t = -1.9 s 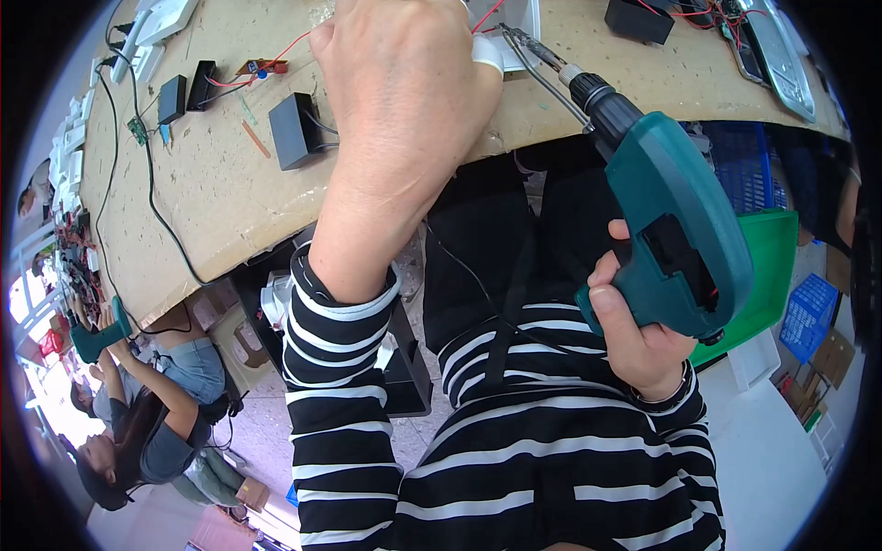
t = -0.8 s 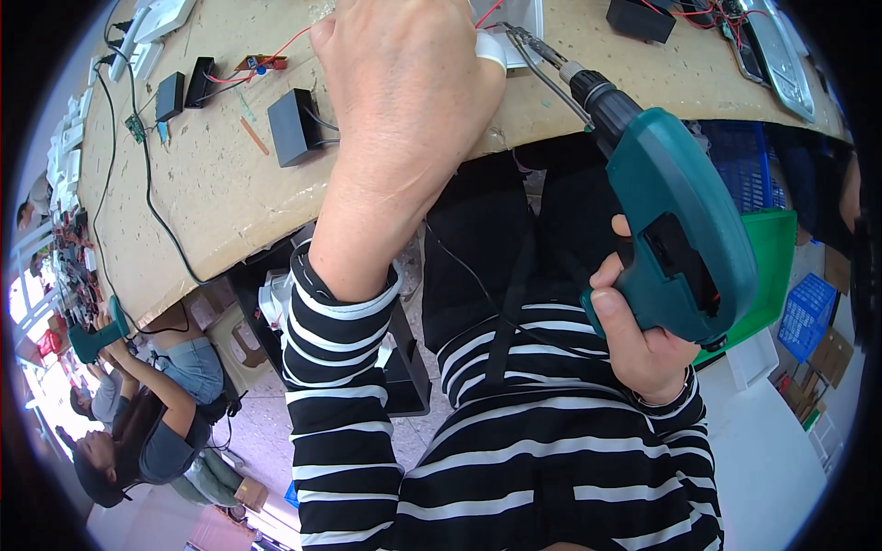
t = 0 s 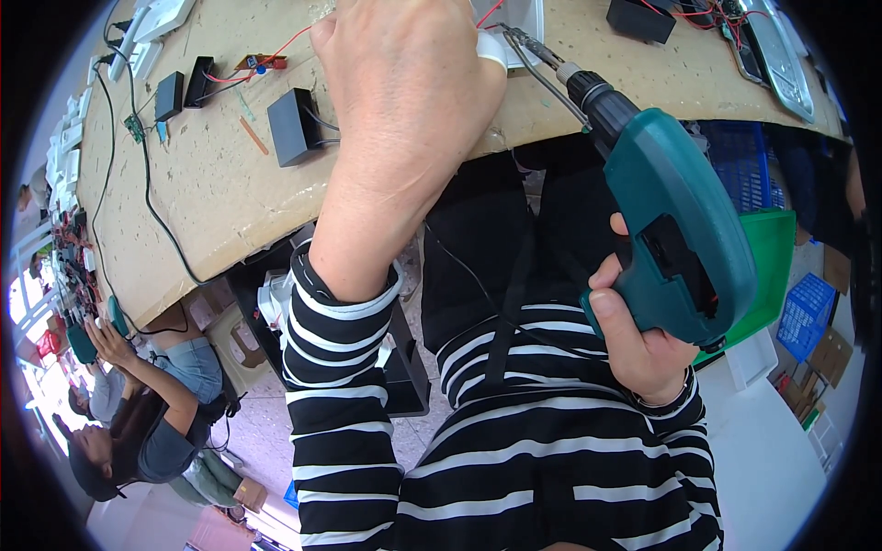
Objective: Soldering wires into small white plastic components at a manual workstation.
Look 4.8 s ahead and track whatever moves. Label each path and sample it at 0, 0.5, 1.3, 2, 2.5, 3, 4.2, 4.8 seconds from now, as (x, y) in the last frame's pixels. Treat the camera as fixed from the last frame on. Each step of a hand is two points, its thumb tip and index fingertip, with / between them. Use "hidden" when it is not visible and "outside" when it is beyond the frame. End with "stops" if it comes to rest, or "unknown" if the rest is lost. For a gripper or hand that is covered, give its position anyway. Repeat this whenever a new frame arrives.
teal soldering gun: (670, 212) (685, 231) (737, 251) (735, 239) (712, 250) (683, 240) (670, 209) (664, 208)
white plastic housing: (491, 28) (487, 27) (479, 27) (469, 25) (471, 23) (484, 20) stops
left hand: (483, 27)/(477, 23) (473, 29)/(467, 25) (486, 33)/(474, 21) (449, 66)/(455, 50) (450, 55)/(447, 25) (515, 2)/outside stops
right hand: (591, 303)/(626, 226) (601, 313)/(637, 236) (644, 320)/(722, 230) (645, 306)/(719, 221) (625, 320)/(689, 239) (604, 316)/(639, 238) (592, 291)/(622, 220) (588, 287)/(611, 226)

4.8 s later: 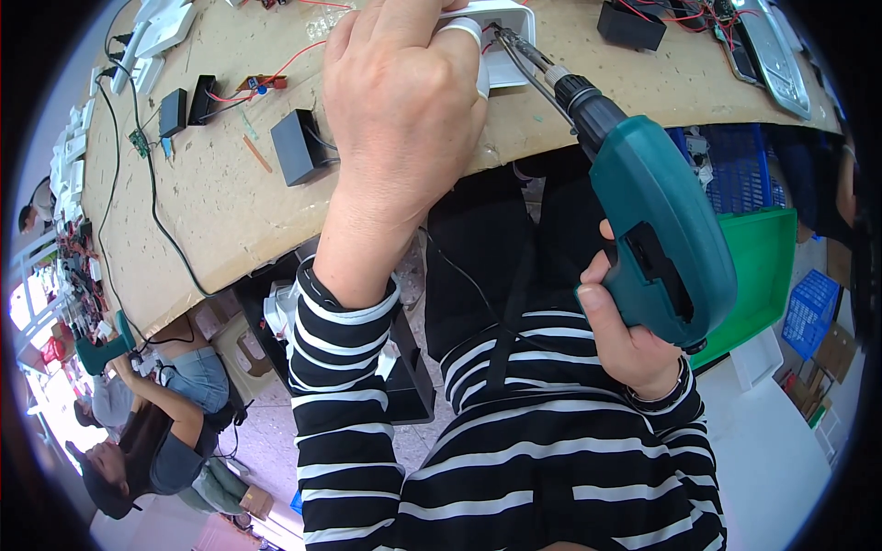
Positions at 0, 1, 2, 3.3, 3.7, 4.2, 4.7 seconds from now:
teal soldering gun: (656, 215) (653, 219) (648, 210) (711, 257) (758, 260) (781, 266) (776, 248)
white plastic housing: (475, 44) (468, 43) (471, 42) (473, 41) (461, 44) (111, 219) (279, 330)
black box module with wires: (298, 146) (298, 146) (298, 146) (298, 146) (298, 146) (303, 258) hidden
left hand: (506, 22)/(498, 14) (497, 20)/(488, 14) (495, 15)/(488, 4) (485, 23)/(481, 14) (472, 93)/(433, 1) (157, 301)/(105, 197) (265, 335)/(246, 316)
right hand: (583, 295)/(603, 235) (579, 299)/(598, 241) (583, 287)/(598, 239) (612, 313)/(659, 249) (670, 317)/(740, 232) (702, 314)/(766, 243) (700, 298)/(763, 225)

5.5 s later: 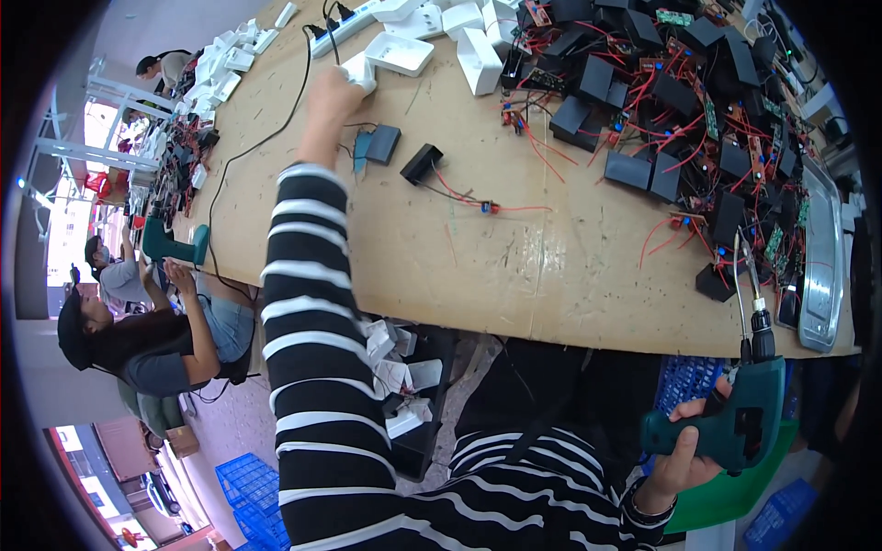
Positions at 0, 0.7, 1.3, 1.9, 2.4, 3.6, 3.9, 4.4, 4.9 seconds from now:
teal soldering gun: (751, 402) (740, 361) (721, 284) (717, 284) (711, 290) (702, 303) (699, 307) (710, 326) (711, 437)
white plastic housing: (358, 73) (613, 294) (633, 256) (630, 257) (625, 260) (622, 268) (621, 271) (627, 267) (630, 261)
black box module with wires and green circuit board: (383, 143) (383, 143) (383, 143) (383, 143) hidden (417, 239) (416, 237) (433, 248) (433, 248)
left hand: (361, 85)/(346, 79) (617, 376)/(618, 243) (433, 219)/(426, 187) (293, 156)/(296, 156) (386, 196)/(387, 172) (566, 293)/(576, 286) (563, 291)/(570, 285) (606, 281)/(613, 274) (620, 271)/(619, 261)
right hand: (696, 426)/(735, 389) (713, 436)/(718, 335) (703, 321)/(698, 262) (694, 321)/(698, 267) (681, 323)/(701, 270) unknown

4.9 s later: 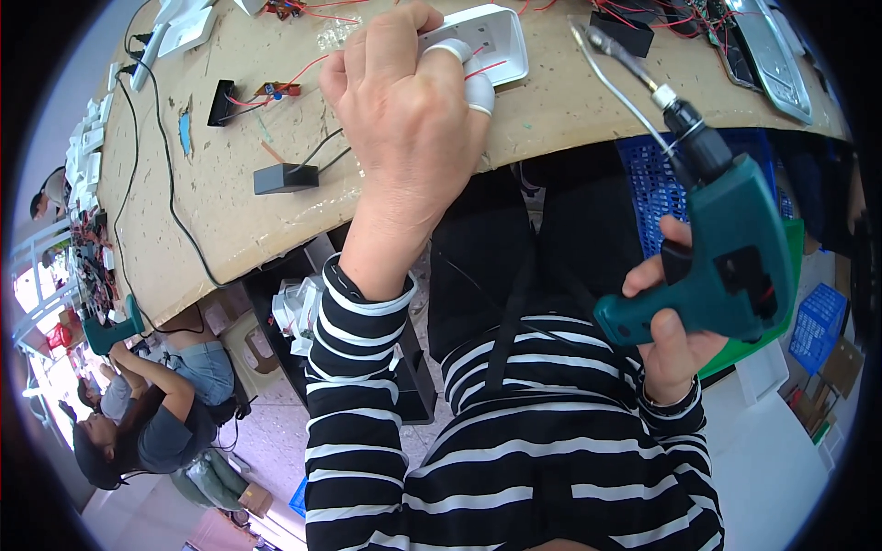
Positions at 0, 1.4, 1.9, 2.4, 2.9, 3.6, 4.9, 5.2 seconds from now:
teal soldering gun: (728, 241) (662, 198) (657, 191) (651, 193) (659, 200) (664, 201) (723, 247) (726, 235)
right hand: (666, 310)/(717, 214) (596, 288)/(628, 206) (591, 282)/(612, 216) (585, 290)/(603, 230) (589, 296)/(620, 215) (589, 298)/(627, 211) (647, 327)/(708, 232) (652, 319)/(716, 226)

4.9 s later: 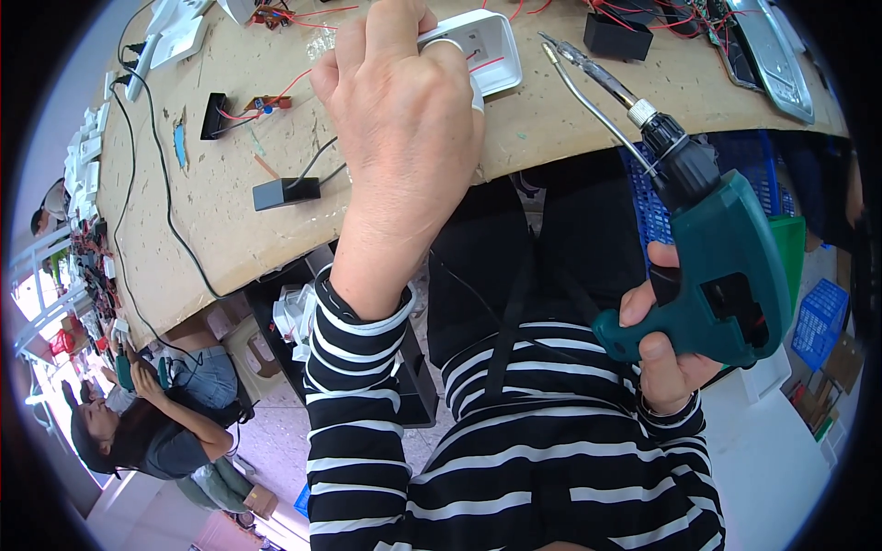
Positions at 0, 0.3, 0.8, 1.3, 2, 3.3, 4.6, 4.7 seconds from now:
teal soldering gun: (722, 259) (725, 247) (727, 249) (702, 250) (693, 249) (659, 200) (663, 208) (663, 208)
left hand: (450, 78)/(441, 60) (460, 85)/(448, 53) (436, 95)/(436, 93) (457, 69)/(450, 55) (453, 61)/(449, 53) (456, 66)/(449, 54) (486, 37)/(470, 33) (486, 37)/(470, 33)
right hand: (643, 340)/(707, 244) (648, 331)/(715, 237) (646, 333)/(713, 231) (630, 337)/(676, 243) (619, 337)/(656, 245) (599, 290)/(626, 210) (605, 293)/(632, 225) (606, 294)/(632, 224)

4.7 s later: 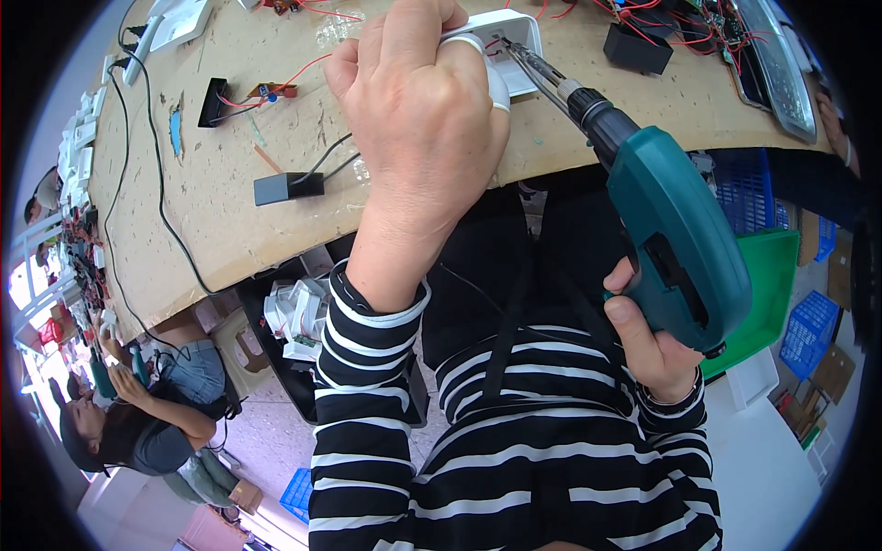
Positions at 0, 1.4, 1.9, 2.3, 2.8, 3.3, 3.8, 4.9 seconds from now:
right hand: (611, 304)/(642, 237) (610, 295)/(647, 207) (613, 308)/(654, 218) (614, 309)/(654, 221) (613, 308)/(654, 219) (608, 304)/(649, 219) (607, 303)/(644, 220) (607, 286)/(624, 234)

